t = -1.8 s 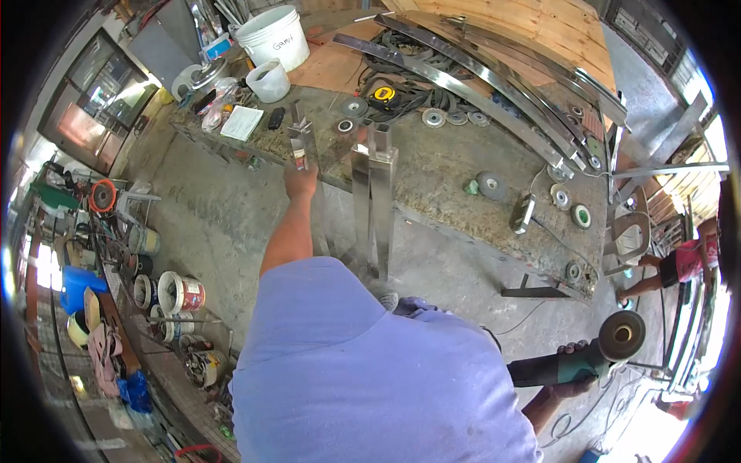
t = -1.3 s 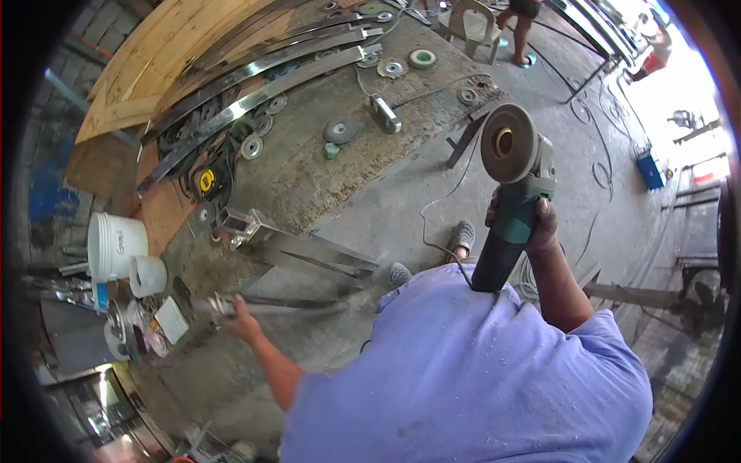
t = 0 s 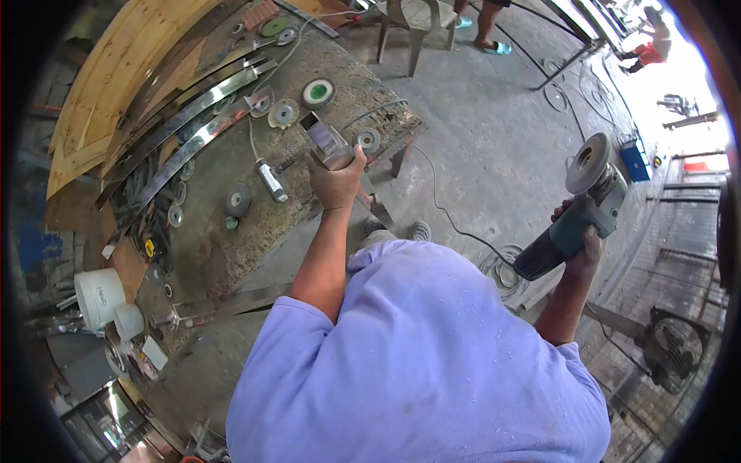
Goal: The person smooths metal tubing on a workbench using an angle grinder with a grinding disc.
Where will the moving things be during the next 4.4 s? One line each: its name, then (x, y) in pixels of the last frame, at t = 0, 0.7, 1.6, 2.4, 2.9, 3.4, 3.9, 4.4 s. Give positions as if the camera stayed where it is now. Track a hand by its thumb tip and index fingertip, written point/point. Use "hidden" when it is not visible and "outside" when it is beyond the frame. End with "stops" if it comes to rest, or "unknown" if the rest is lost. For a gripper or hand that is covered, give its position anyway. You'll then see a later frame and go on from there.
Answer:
green angle grinder: (577, 220) (560, 134) (411, 98) (360, 84) (356, 81) (365, 86) (388, 93) (379, 97)
square stainless steel post: (346, 171) (354, 163) (346, 152) stops
left hand: (361, 149)/(323, 147) (366, 145)/(325, 142) (416, 99)/(464, 116) (364, 79)/(426, 65) (359, 77)/(420, 59) (366, 82)/(428, 64) (393, 85)/(453, 79) (378, 92)/(444, 72)
right hand: (590, 231)/(578, 194) (569, 140)/(548, 112) (419, 116)/(410, 75) (392, 91)/(378, 66) (389, 86)/(371, 62) (396, 92)/(378, 66) (420, 98)/(398, 67) (414, 98)/(389, 71)

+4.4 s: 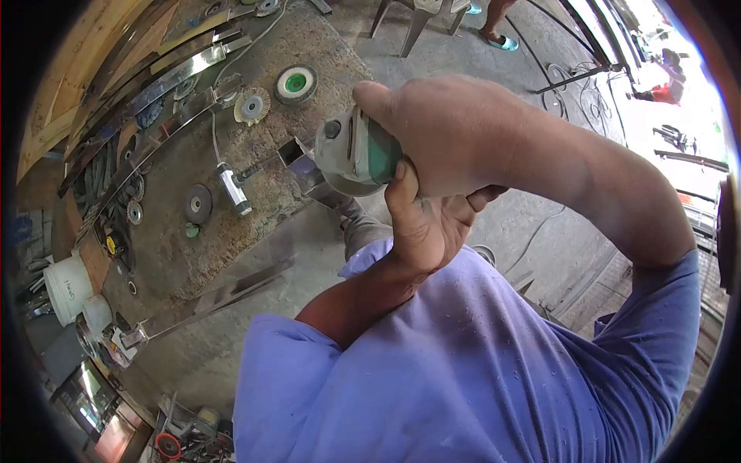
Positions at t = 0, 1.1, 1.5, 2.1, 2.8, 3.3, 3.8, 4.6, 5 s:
green angle grinder: (376, 154) (373, 173) (379, 164) (421, 154) (424, 132) (529, 210) (524, 218) (407, 193) (367, 178)
square stainless steel post: (318, 188) (318, 188) (318, 188) (318, 188) (318, 188) (330, 190) (327, 201) (325, 174) (325, 174)
left hand: (377, 154)/(474, 126) (407, 180)/(452, 151) (419, 172)/(456, 158) (457, 171)/(488, 149) (439, 139)/(491, 134) (323, 200)/(298, 159) (340, 174)/(292, 173) (446, 228)/(485, 198) (391, 188)/(438, 163)
right hand: (426, 167)/(397, 113) (392, 217)/(353, 137) (396, 214)/(354, 133) (427, 206)/(398, 125) (440, 156)/(426, 100) (529, 200)/(522, 168) (524, 215)/(516, 179) (413, 235)/(381, 146) (386, 229)/(346, 142)

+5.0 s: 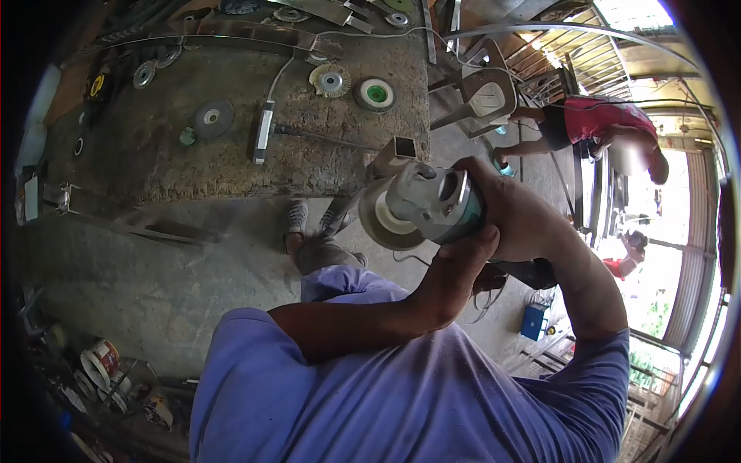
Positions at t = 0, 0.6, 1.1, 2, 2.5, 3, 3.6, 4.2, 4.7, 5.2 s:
green angle grinder: (457, 211) (452, 205) (466, 207) (517, 250) (501, 309) (503, 289) (466, 215) (463, 197) (449, 197) (478, 210)
square stainless steel post: (367, 182) (367, 182) (367, 182) (367, 182) (339, 204) (362, 182) stops
left hand: (484, 228)/(500, 230) (482, 219)/(500, 223) (494, 223)/(512, 227) (409, 278)/(400, 252) (382, 201)/(368, 181) (384, 205)/(352, 176) (490, 222)/(503, 229) (488, 203)/(505, 208) (481, 208)/(499, 210) (497, 224)/(514, 234)
right hand: (455, 254)/(458, 177) (450, 235)/(449, 169) (467, 244)/(465, 173) (498, 266)/(515, 231) (490, 319)/(501, 288) (485, 306)/(502, 262) (463, 239)/(478, 189) (465, 225)/(466, 168) (452, 228)/(456, 168) (479, 235)/(486, 185)

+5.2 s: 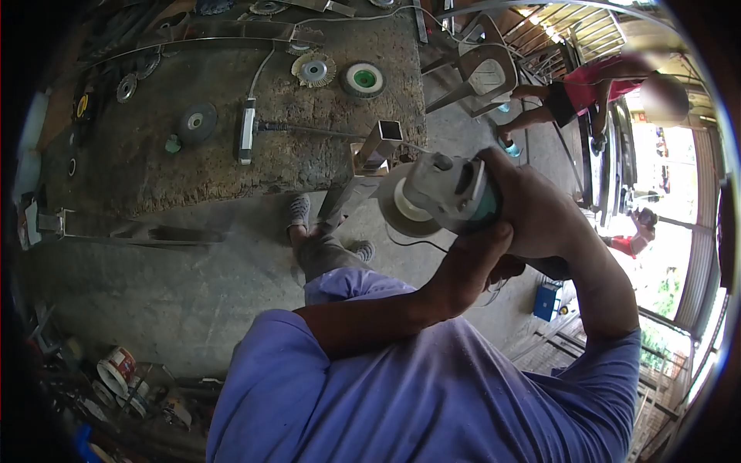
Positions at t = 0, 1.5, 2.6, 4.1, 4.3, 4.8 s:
green angle grinder: (475, 203) (522, 291) (498, 280) (426, 129) (419, 116) (407, 111)
square stainless steel post: (359, 182) (359, 182) (359, 182) (365, 186) (364, 181) (327, 200)
white power strip: (247, 131) (254, 128) (230, 133) stops
left hand: (496, 220)/(517, 226) (291, 167)/(274, 165) (291, 137)/(272, 116) (362, 226)/(339, 184) (365, 216)/(350, 189) (360, 214)/(344, 209)
right hand: (477, 231)/(484, 173) (547, 297)/(519, 265) (534, 295)/(501, 254) (414, 135)/(412, 143) (411, 120)/(406, 128) (398, 122)/(401, 128)

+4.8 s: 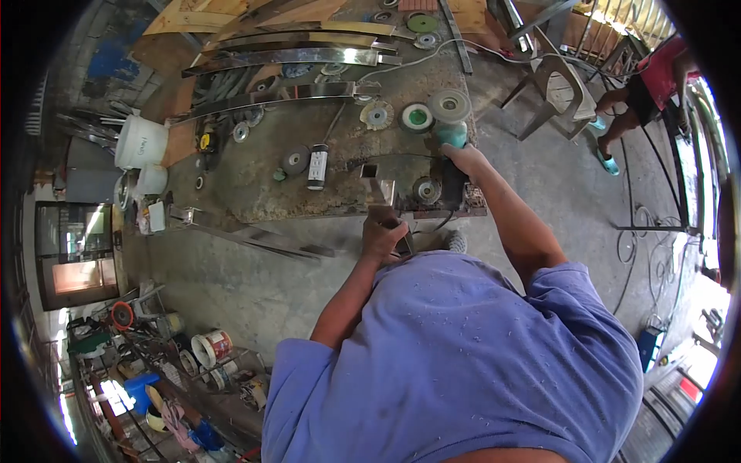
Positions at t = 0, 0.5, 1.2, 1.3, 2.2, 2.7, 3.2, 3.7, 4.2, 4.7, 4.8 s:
square stainless steel post: (386, 216) (265, 247) (210, 228) (199, 239) (215, 228) (251, 232) (268, 222) (282, 226) (294, 229) (281, 218) (272, 218)
left hand: (407, 227)/(396, 223) (275, 252)/(262, 211) (220, 245)/(216, 215) (208, 260)/(205, 214) (216, 239)/(215, 213) (267, 224)/(263, 230) (284, 213)/(278, 207) (309, 195)/(301, 182) (306, 221)/(297, 226) (300, 211)/(292, 210) (298, 215)/(289, 216)
right hand: (441, 149)/(453, 155) (442, 155)/(463, 147) (442, 162)/(469, 161) (442, 162)/(467, 160) (443, 168)/(468, 160) (437, 175)/(464, 164) (437, 178)/(464, 171) (440, 181)/(464, 168) (449, 173)/(470, 163) stops

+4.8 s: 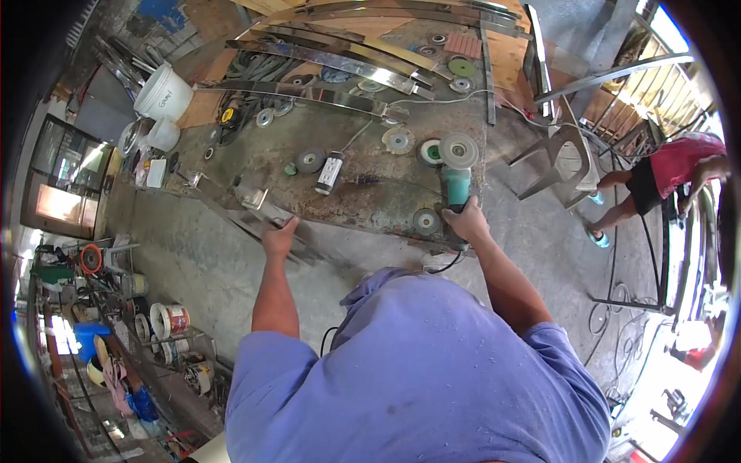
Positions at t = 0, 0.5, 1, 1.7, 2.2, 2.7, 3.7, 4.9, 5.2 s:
green angle grinder: (456, 188) (458, 189) (461, 192) (461, 192) (392, 108) (349, 181) (369, 186) (416, 198) (412, 200)
square stainless steel post: (271, 214) (277, 204) (282, 218) (255, 189) (255, 189) (255, 189) (255, 189) hidden hidden
left hand: (296, 218)/(287, 217) (297, 217)/(280, 211) (305, 239)/(286, 221) (317, 224)/(324, 211) (397, 90)/(396, 71) (370, 161)/(387, 158) (385, 164)/(399, 163) (403, 220)/(405, 188) (403, 221)/(407, 189)
right hand: (445, 212)/(469, 206) (447, 211)/(469, 196) (449, 211)/(469, 204) (447, 204)/(470, 198) (372, 135)/(390, 129) (360, 162)/(367, 122) (486, 150)/(505, 127) (440, 204)/(452, 198) (434, 198)/(445, 196)

